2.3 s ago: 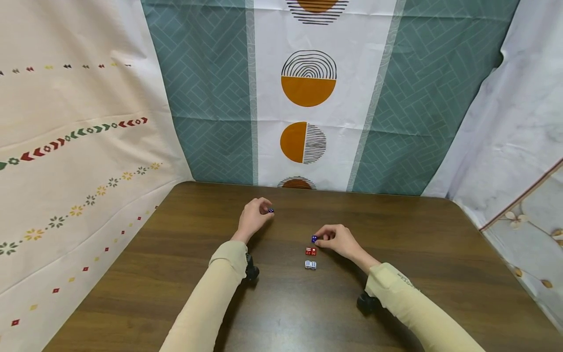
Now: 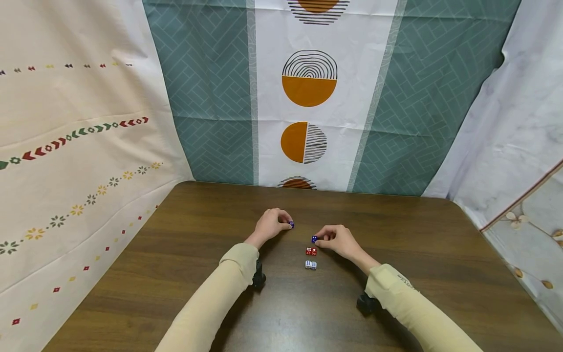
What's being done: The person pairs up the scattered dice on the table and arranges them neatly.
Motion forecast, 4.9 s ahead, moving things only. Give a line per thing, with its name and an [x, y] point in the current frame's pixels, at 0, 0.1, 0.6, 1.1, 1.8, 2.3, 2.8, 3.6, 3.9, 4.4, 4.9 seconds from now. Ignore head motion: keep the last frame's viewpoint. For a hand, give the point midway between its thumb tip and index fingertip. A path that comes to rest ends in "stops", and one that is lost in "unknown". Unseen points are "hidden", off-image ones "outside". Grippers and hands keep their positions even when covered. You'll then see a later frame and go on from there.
blue die with white pips: [291, 224] [293, 225] [300, 230] [305, 235] [307, 237] stops
left hand: [289, 225] [290, 227] [297, 232] [302, 236] [304, 238] stops

